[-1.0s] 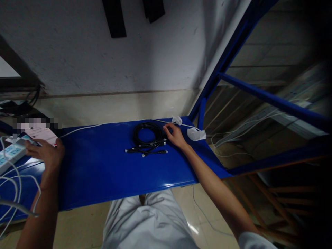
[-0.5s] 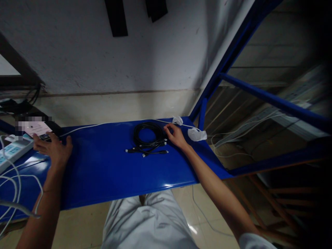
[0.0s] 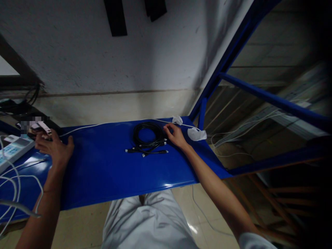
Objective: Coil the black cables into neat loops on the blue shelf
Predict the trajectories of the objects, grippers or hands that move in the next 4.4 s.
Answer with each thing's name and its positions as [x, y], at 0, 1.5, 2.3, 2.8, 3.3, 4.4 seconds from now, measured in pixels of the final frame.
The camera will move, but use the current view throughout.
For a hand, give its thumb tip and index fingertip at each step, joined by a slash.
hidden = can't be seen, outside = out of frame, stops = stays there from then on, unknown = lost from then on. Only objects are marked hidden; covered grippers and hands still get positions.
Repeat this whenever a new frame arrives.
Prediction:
coiled black cable: [148, 136] [148, 136] [148, 136] [157, 132] [156, 130] [159, 115]
left hand: [74, 137]/[53, 129] [87, 133]/[79, 125] [92, 135]/[86, 127] [91, 135]/[87, 128] [93, 135]/[88, 128] [94, 136]/[91, 129]
right hand: [164, 127]/[164, 129] [161, 133]/[161, 129] [159, 141]/[160, 137] [158, 138]/[157, 138] [160, 134]/[160, 134] [157, 125]/[160, 124]

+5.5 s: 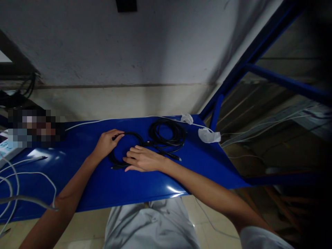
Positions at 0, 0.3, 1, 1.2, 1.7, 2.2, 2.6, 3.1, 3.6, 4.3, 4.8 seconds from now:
left hand: [124, 135]/[125, 133] [123, 134]/[124, 134] [122, 138]/[122, 138] [121, 137]/[123, 136] [122, 136]/[123, 135] [121, 133]/[121, 132] [125, 135]/[125, 134] [131, 140]/[131, 138] [128, 137]/[126, 134] [127, 138]/[130, 138] [129, 142]/[132, 141]
right hand: [127, 172]/[126, 161] [127, 169]/[128, 163] [127, 168]/[130, 166] [127, 167]/[131, 166] [128, 162]/[132, 162] [137, 140]/[136, 144] [141, 130]/[142, 132] [132, 141]/[132, 140] [131, 143]/[130, 139] [136, 135]/[136, 135] [136, 135]/[136, 135]

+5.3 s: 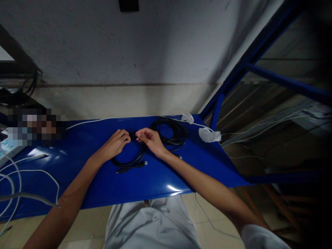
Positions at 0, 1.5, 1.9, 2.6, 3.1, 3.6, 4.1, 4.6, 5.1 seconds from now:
coiled black cable: [169, 135] [168, 135] [169, 135] [171, 114] [152, 93] [153, 94] [151, 121] [124, 148] [128, 146]
left hand: [130, 141]/[131, 142] [111, 126]/[111, 124] [114, 127]/[115, 125] [128, 137]/[130, 133] [147, 163]/[151, 146] [156, 160]/[160, 152] [150, 154]/[160, 147] [124, 166]/[129, 161] [119, 169]/[123, 166]
right hand: [137, 134]/[137, 134] [173, 153]/[170, 147] [178, 147]/[174, 143] [182, 132]/[176, 129] [169, 126]/[159, 121] [165, 128]/[153, 122] [169, 143]/[158, 141] [133, 157]/[130, 154] [132, 160]/[130, 155]

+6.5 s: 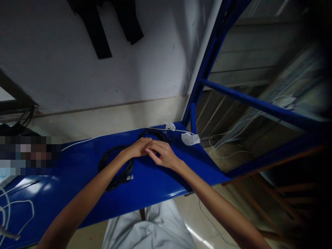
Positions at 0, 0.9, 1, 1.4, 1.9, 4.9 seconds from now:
coiled black cable: [155, 138] [146, 131] [143, 129] [131, 135] [129, 137] [63, 173]
left hand: [154, 150]/[154, 147] [144, 143]/[151, 139] [140, 145]/[148, 140] [127, 156]/[137, 149] [124, 162]/[135, 155] [90, 149]/[100, 152]
right hand: [148, 152]/[146, 152] [158, 139]/[169, 120] [157, 142]/[164, 125] [159, 133]/[156, 129] [131, 115]/[128, 124] [111, 139]/[108, 141]

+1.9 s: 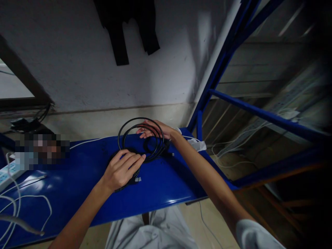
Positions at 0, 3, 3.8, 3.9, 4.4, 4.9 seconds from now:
coiled black cable: [141, 140] [74, 172] [84, 168] [88, 163] [101, 150] [118, 166]
left hand: [136, 163]/[148, 157] [102, 149]/[109, 152] [106, 142]/[110, 152] [113, 141]/[113, 154] [133, 164]/[123, 168] [126, 175]/[128, 168]
right hand: [144, 119]/[140, 127] [120, 140]/[116, 142] [108, 143]/[109, 147] [114, 147]/[113, 151] [125, 168]/[119, 172] [115, 183]/[119, 184]

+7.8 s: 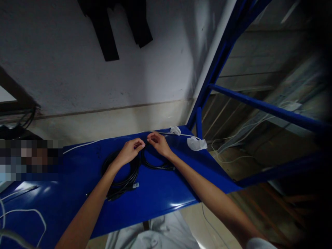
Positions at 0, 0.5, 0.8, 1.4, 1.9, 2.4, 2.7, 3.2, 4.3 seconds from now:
left hand: [146, 144]/[145, 146] [146, 144]/[146, 143] [144, 149]/[146, 150] [142, 149]/[144, 150] [146, 153]/[145, 148] [148, 146]/[148, 139] [149, 147]/[149, 141] [143, 146]/[149, 144] [102, 149]/[103, 150]
right hand: [147, 139]/[148, 138] [149, 138]/[150, 136] [148, 140]/[150, 140] [146, 152]/[145, 150] [151, 148]/[152, 149] [149, 144]/[149, 144] [147, 144]/[147, 144] [146, 145]/[145, 145] [147, 161]/[147, 154]

